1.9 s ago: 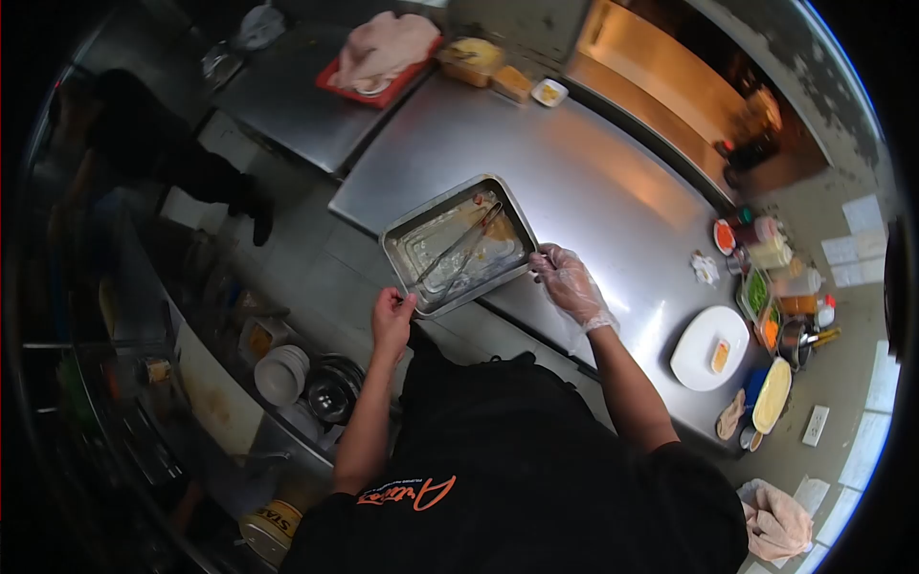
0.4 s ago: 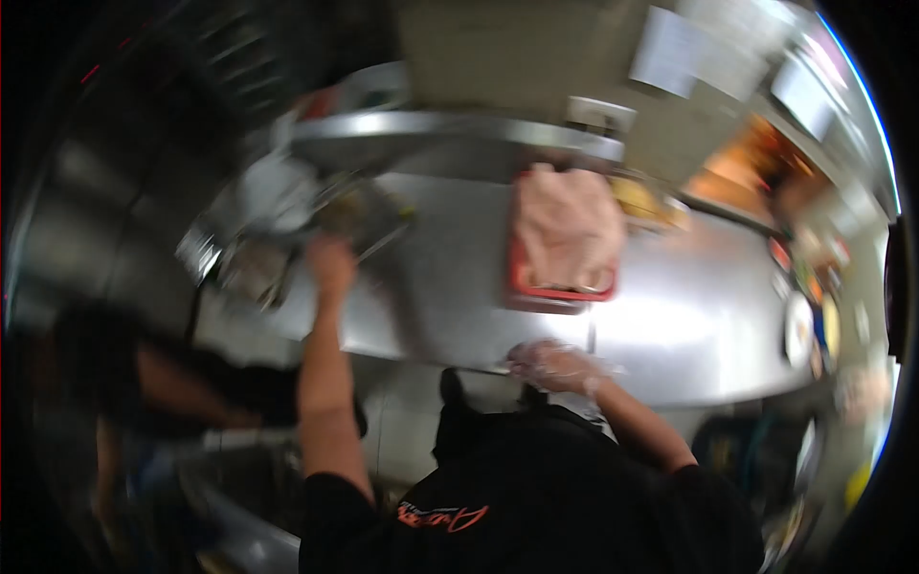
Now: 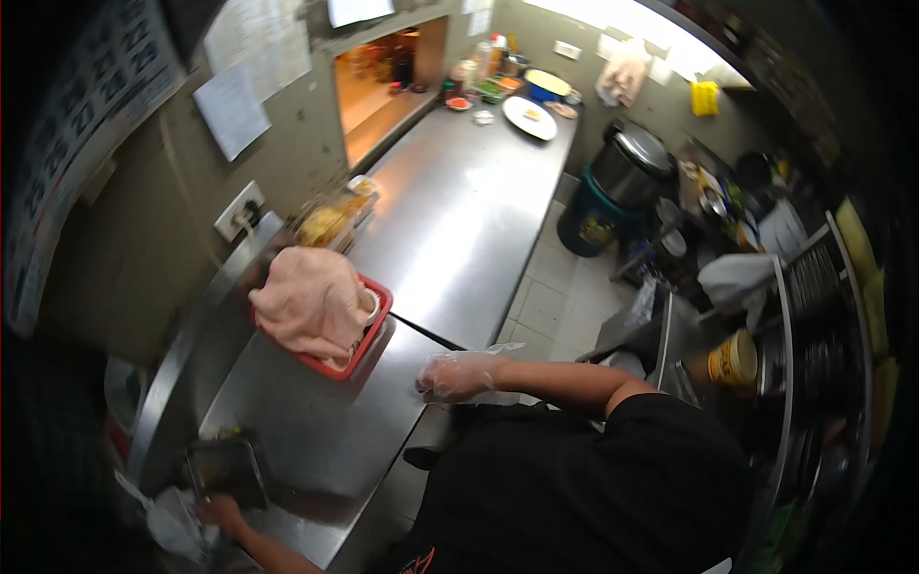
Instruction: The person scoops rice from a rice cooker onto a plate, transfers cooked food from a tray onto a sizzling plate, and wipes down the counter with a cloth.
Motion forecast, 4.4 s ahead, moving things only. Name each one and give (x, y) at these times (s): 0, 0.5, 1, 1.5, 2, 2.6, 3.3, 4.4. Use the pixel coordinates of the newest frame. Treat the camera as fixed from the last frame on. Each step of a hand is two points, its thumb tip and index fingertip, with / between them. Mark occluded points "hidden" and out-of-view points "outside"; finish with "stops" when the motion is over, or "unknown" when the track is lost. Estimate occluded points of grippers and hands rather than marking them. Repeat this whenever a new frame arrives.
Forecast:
rectangular metal tray: (227, 472) (250, 473) stops
small beige wiping cloth: (563, 109) (563, 109) (563, 109) (563, 109) (563, 109) (583, 112) (481, 116) (376, 178)
crumpled white paper: (482, 116) (482, 116) (482, 116) (482, 116) (482, 116) (484, 115) (568, 223) (562, 292)
left hand: (218, 498)/(209, 498) (551, 404)/(551, 381) (647, 235)/(653, 237) (547, 173)/(548, 177) (522, 131)/(516, 130) (496, 108)/(483, 103) (557, 204)/(555, 204) (542, 292)/(551, 282)
right hand: (428, 402)/(432, 392) (523, 364)/(531, 359) (614, 289)/(612, 289) (620, 212)/(618, 216) (580, 121)/(574, 118) (581, 105)/(571, 112) (487, 128)/(479, 122) (386, 186)/(375, 185)

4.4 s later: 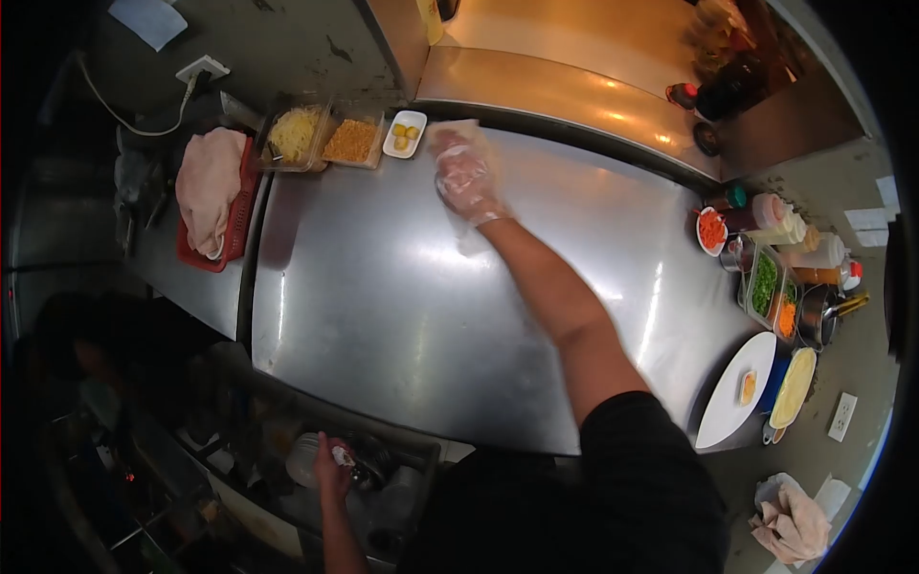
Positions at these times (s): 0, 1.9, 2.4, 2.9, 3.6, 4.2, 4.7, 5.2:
small beige wiping cloth: (457, 143) (679, 362) (631, 449) (654, 316) (577, 102) (423, 24) (668, 133) (547, 399)
crumpled white paper: (342, 455) (351, 454) (370, 433) hidden hidden hidden hidden hidden
left hand: (317, 433)/(338, 444) (347, 432)/(357, 452) (372, 441)/(373, 432) (370, 458)/(366, 452) (388, 482)/(386, 476) (388, 487)/(385, 479) (379, 478)/(379, 469) (390, 414)/(395, 407)
right hand: (446, 166)/(439, 148) (650, 363)/(648, 356) (621, 473)/(628, 458) (676, 348)/(682, 318) (559, 92)/(557, 90) (396, 13)/(404, 4) (668, 141)/(666, 136) (579, 436)/(577, 432)

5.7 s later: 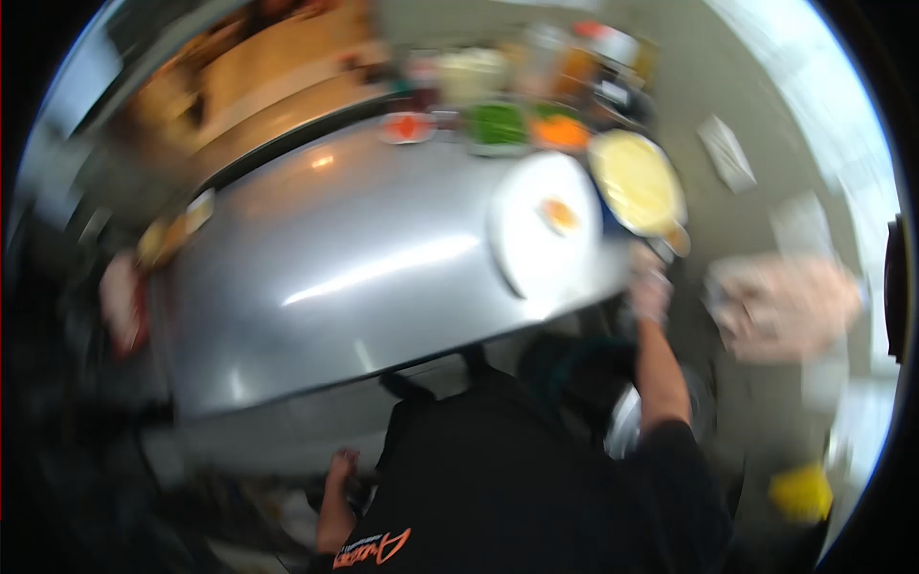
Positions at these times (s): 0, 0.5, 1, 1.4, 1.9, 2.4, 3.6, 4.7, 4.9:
small beige wiping cloth: (645, 264) (419, 336) (180, 355) (140, 358) stops
left hand: (351, 448)/(355, 449) (364, 482)/(369, 486) (309, 508)/(310, 500) (397, 501)/(400, 500) (457, 559)/(463, 563) unknown
right hand: (636, 280)/(640, 274) (382, 371)/(374, 363) (164, 417)/(158, 412) (225, 480)/(228, 480) (237, 504)/(237, 501) (245, 418)/(248, 418) (243, 420)/(241, 412) (245, 423)/(241, 412) (251, 419)/(245, 411)

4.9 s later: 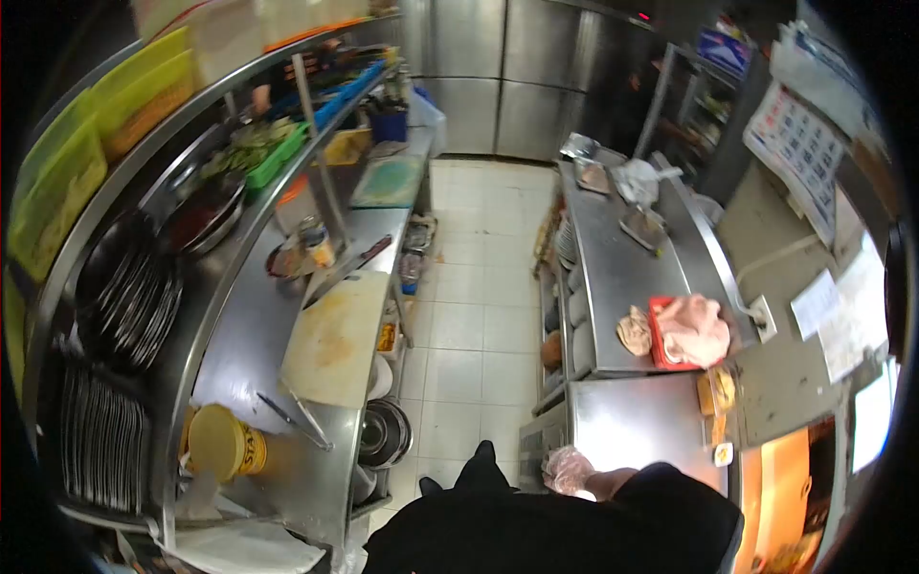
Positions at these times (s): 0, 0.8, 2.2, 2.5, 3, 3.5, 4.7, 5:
left hand: (315, 291)/(301, 252) (289, 205)/(279, 214) (229, 230)/(235, 235) (233, 232)/(232, 233) (234, 235)/(229, 225) (238, 236)/(241, 240) (234, 253)/(242, 251) (232, 258)/(241, 256)
right hand: (546, 479)/(554, 471) (551, 475)/(557, 472) (550, 477)/(553, 473) (553, 477)/(554, 474) (554, 478)/(557, 477) (554, 478)/(556, 476) (510, 381)/(505, 379) (455, 352)/(449, 354)

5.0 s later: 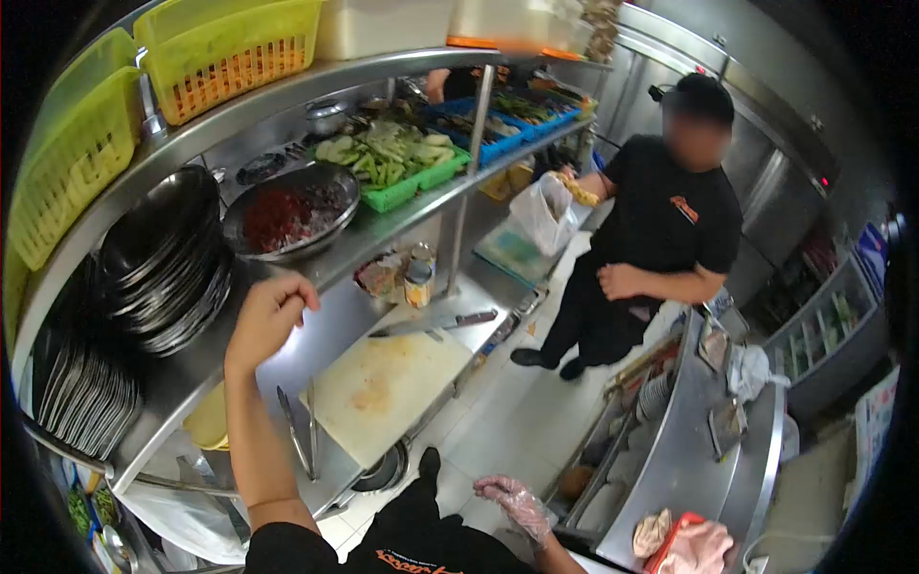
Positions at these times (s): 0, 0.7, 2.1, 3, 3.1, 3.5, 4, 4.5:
left hand: (298, 304)/(310, 308) (297, 307)/(312, 296) (441, 302)/(452, 292) (374, 560)/(369, 530) outside outside unknown
right hand: (486, 491)/(479, 486) (470, 371)/(462, 370) (491, 305)/(482, 312) (386, 509)/(390, 524) (382, 524)/(384, 536) outside unknown

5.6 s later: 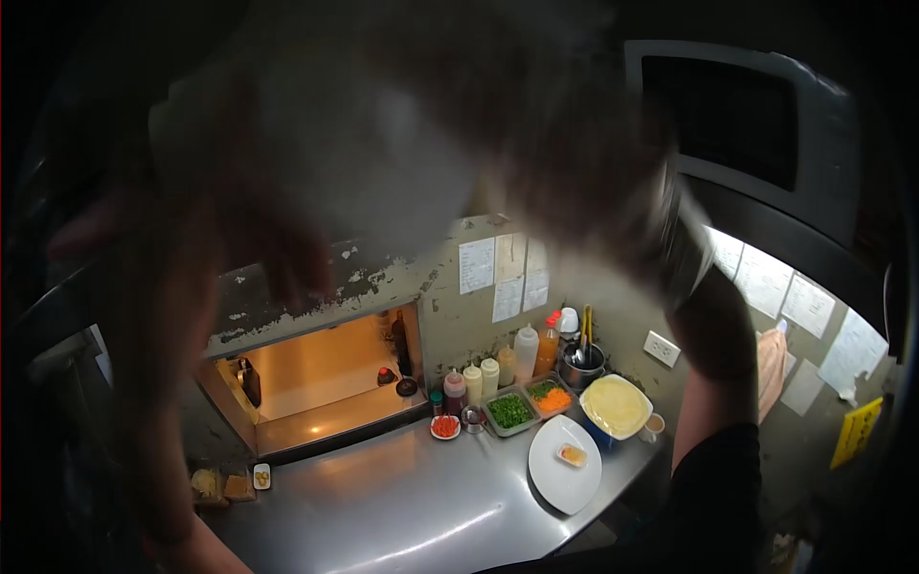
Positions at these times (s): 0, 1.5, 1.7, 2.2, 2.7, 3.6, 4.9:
white leaf-shaped plate: (564, 465) (564, 465) (564, 465) (564, 465) (563, 461) (413, 534) (299, 573)
small rectangular sauce dish: (572, 455) (572, 455) (572, 455) (572, 455) (570, 453) (412, 522) (260, 540)
left hand: (255, 218)/(285, 133) (413, 18)/(337, 64) (416, 14)/(333, 64) (458, 355)/(437, 326) (535, 483)/(536, 490) (415, 573)/outside outside
right hand: (459, 189)/(389, 137) (593, 125)/(591, 115) (590, 126)/(588, 119) (570, 366)/(565, 363) (596, 472)/(591, 477) (456, 520)/(454, 521) (274, 541)/(258, 533)

